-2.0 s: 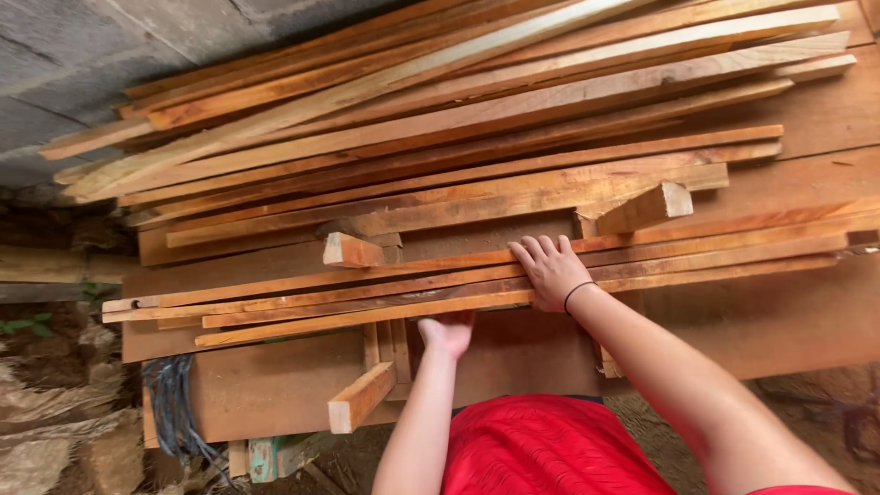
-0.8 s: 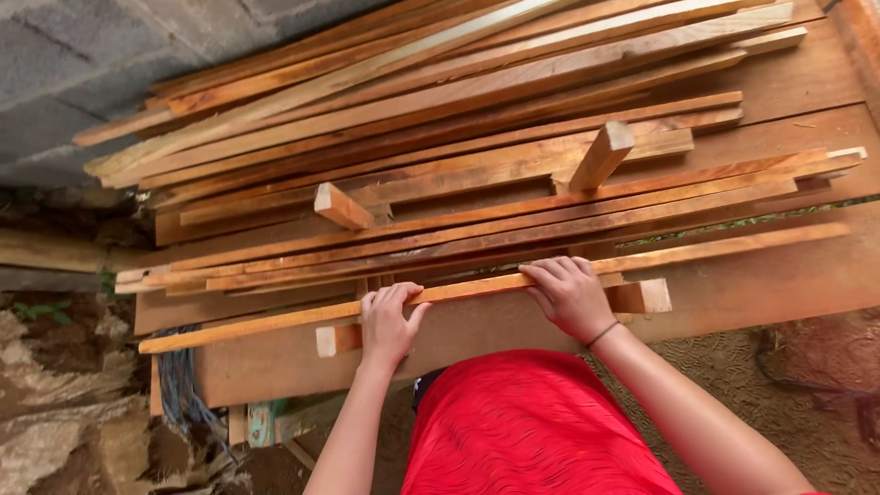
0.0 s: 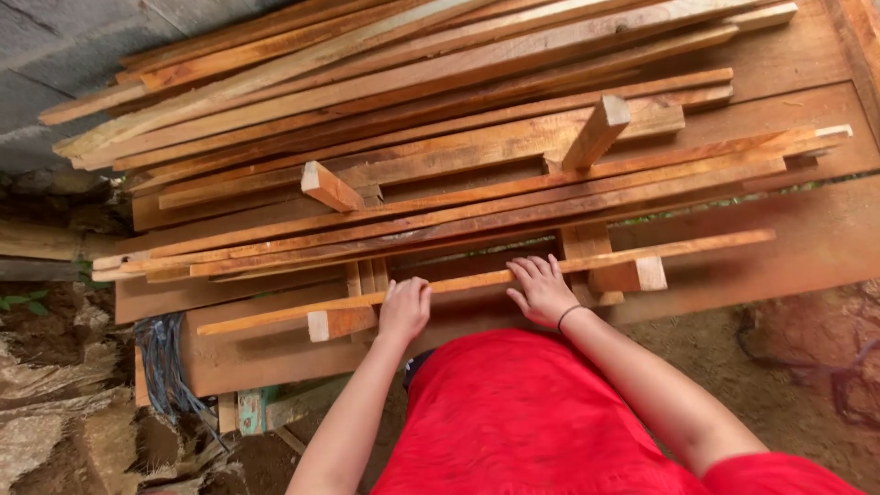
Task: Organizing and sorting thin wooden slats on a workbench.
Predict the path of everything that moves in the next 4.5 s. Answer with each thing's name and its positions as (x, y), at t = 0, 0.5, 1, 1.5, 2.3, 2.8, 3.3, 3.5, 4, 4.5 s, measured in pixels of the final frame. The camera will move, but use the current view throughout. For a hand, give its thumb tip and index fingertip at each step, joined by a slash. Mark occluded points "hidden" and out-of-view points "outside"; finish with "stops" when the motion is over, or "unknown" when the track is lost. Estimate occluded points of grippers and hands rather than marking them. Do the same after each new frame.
brown slat with dark stain: (484, 224) (484, 224) (484, 224) (484, 224) (484, 224) (478, 222) (476, 239) (472, 247) (486, 258) (482, 257)
left hand: (428, 289)/(425, 287) (433, 268)/(428, 283) (433, 291)/(422, 279) (432, 305)/(426, 283) (436, 285)/(427, 279) (410, 250)/(401, 232) (412, 256)/(406, 242) (416, 263)/(411, 249) (421, 270)/(413, 261) (417, 273)/(411, 259)
right hand: (508, 291)/(510, 265) (511, 250)/(523, 255) (524, 269)/(531, 262) (529, 291)/(527, 267) (505, 269)/(513, 258) (512, 231)/(513, 208) (515, 240)/(516, 226) (520, 249)/(520, 233) (510, 253)/(521, 243) (511, 260)/(515, 241)

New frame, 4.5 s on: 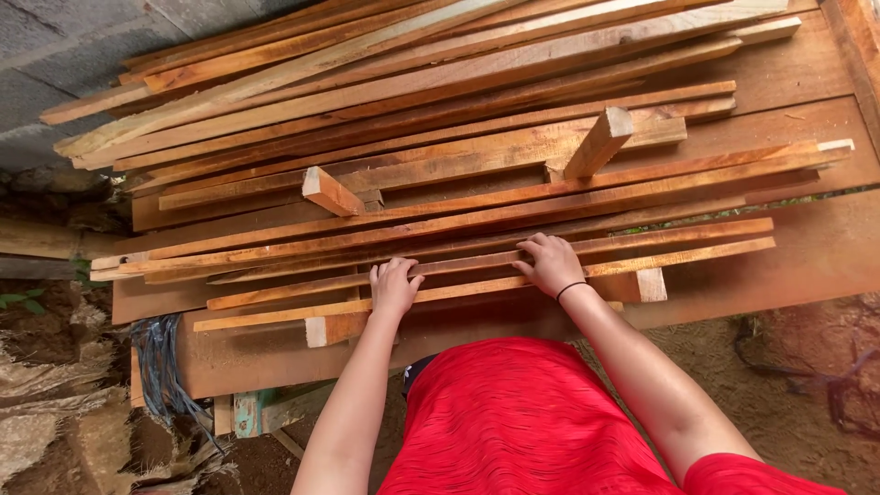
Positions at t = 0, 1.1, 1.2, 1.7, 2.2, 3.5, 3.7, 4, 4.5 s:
left hand: (420, 278)/(415, 263) (426, 278)/(420, 267) (424, 274)/(422, 269) (428, 271)/(420, 268) (433, 295)/(418, 272) (411, 269)/(409, 250) (417, 268)/(410, 254) (416, 259)/(408, 256) (412, 264)/(402, 251)
right hand: (516, 266)/(520, 247) (510, 260)/(524, 253) (511, 266)/(520, 250) (505, 268)/(514, 253) (509, 288)/(514, 255) (515, 253)/(521, 237) (511, 248)/(525, 233) stops

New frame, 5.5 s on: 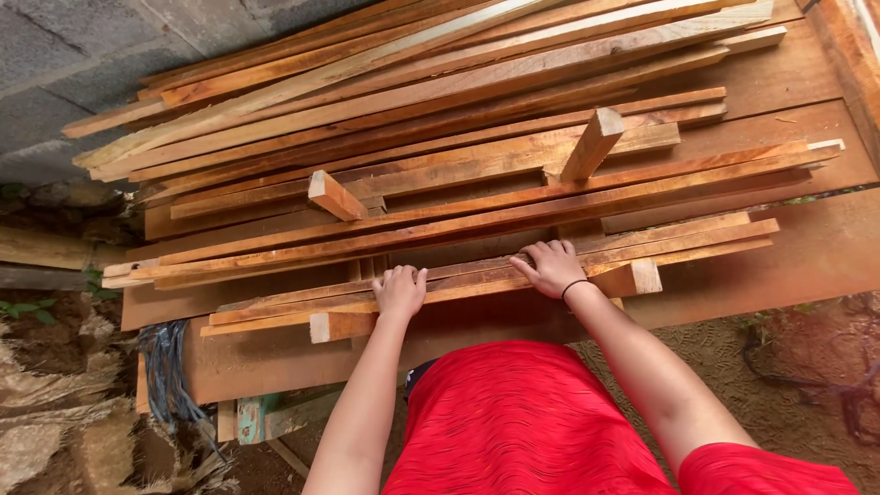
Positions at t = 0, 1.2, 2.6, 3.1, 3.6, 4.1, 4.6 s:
long curved orange slat: (483, 220) (480, 223) (490, 288) (488, 284) (483, 291) stops
left hand: (423, 270)/(414, 274) (412, 244)/(404, 231) (419, 313)/(419, 297) (428, 307)/(417, 286) (420, 312)/(420, 294) stops
right hand: (513, 262)/(523, 253) (513, 229)/(516, 208) (538, 296)/(535, 279) (531, 294)/(530, 271) (534, 297)/(529, 278) stops

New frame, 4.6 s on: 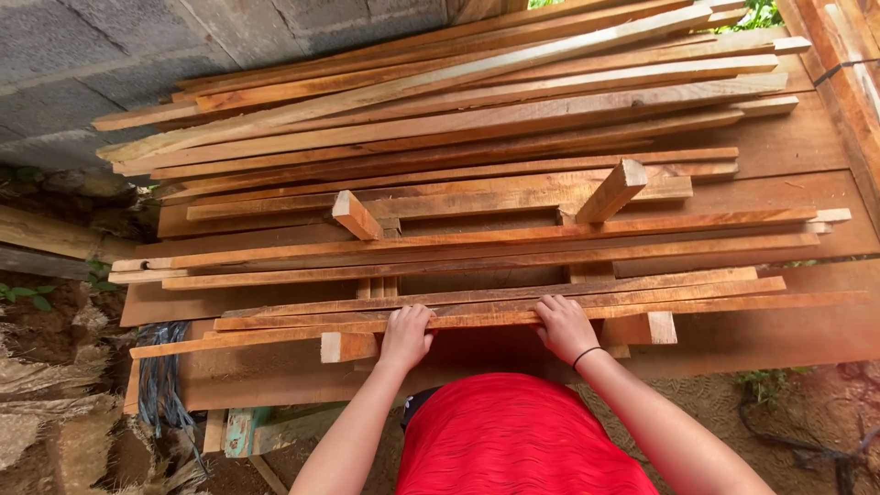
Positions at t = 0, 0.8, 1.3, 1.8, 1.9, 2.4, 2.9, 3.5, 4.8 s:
left hand: (428, 337)/(432, 319) (437, 307)/(435, 305) (435, 282)/(424, 255) (433, 280)/(424, 254) (432, 276)/(422, 252) (430, 279)/(424, 255) (431, 280)/(421, 254) (433, 280)/(423, 254) (448, 281)/(431, 275)
right hand: (540, 328)/(539, 314) (521, 293)/(525, 280) (521, 272)/(526, 250) (523, 274)/(528, 251) (522, 275)/(529, 253) (522, 270)/(526, 250) (522, 277)/(527, 256) (525, 275)/(529, 257) (510, 271)/(527, 265)

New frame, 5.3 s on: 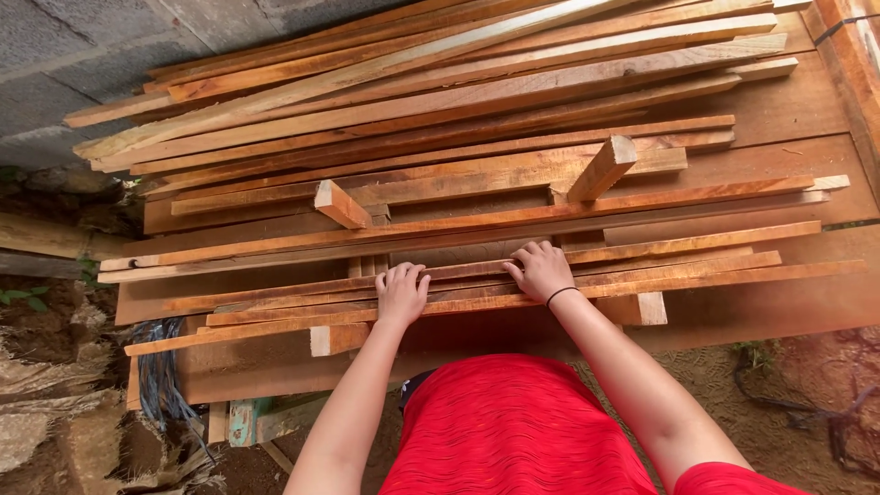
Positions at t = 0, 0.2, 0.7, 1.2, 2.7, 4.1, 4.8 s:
long golden-brown slat: (487, 269) (485, 271) (486, 282) (484, 297) (465, 300) (463, 302) (477, 300)
reddish-orange wooden slat: (484, 220) (484, 220) (484, 220) (484, 220) (484, 220) (484, 220) (478, 238)
left hand: (426, 277)/(422, 268) (425, 274)/(421, 274) (436, 288)/(430, 278) (441, 327)/(430, 297) (452, 320)/(428, 295) (448, 328)/(432, 298) (423, 249)/(418, 236)
right hand: (507, 265)/(513, 257) (504, 264)/(514, 260) (505, 283)/(515, 270) (508, 321)/(518, 288) (501, 315)/(508, 284) (494, 323)/(504, 289) (508, 240)/(511, 221)

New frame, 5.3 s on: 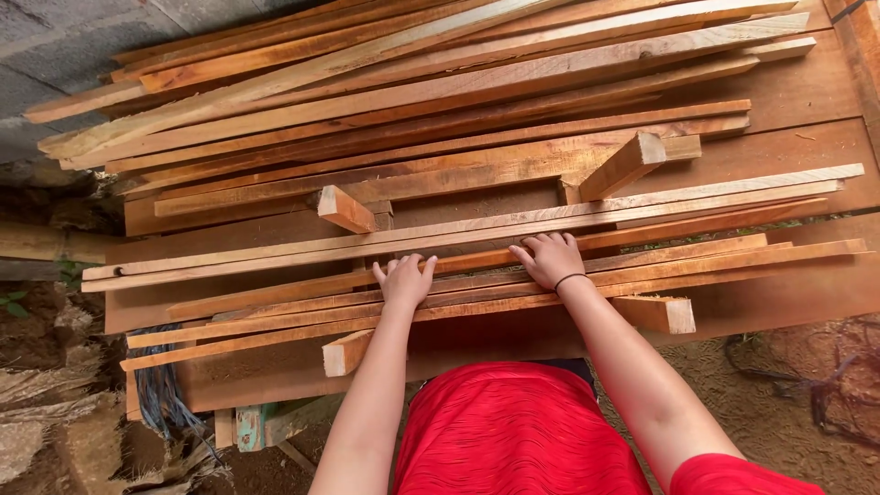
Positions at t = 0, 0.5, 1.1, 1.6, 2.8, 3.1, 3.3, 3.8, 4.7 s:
reddish-orange wooden slat: (488, 258) (491, 265) (487, 279) (490, 278) (491, 280) (487, 283) stops
long pale wooden slat: (465, 237) (465, 237) (465, 237) (465, 237) (465, 237) (465, 237) (468, 238) (466, 252) (467, 268)
left hand: (432, 258)/(420, 260) (435, 270)/(423, 268) (433, 274)/(427, 279) (435, 283)/(432, 278) (453, 321)/(435, 276) stops
right hand: (514, 248)/(523, 245) (510, 264)/(527, 251) (516, 265)/(533, 268) (515, 273)/(522, 265) (503, 301)/(515, 267) (472, 262)/(493, 232) (470, 273)/(496, 241) (471, 252)/(482, 238) (468, 259)/(486, 262)

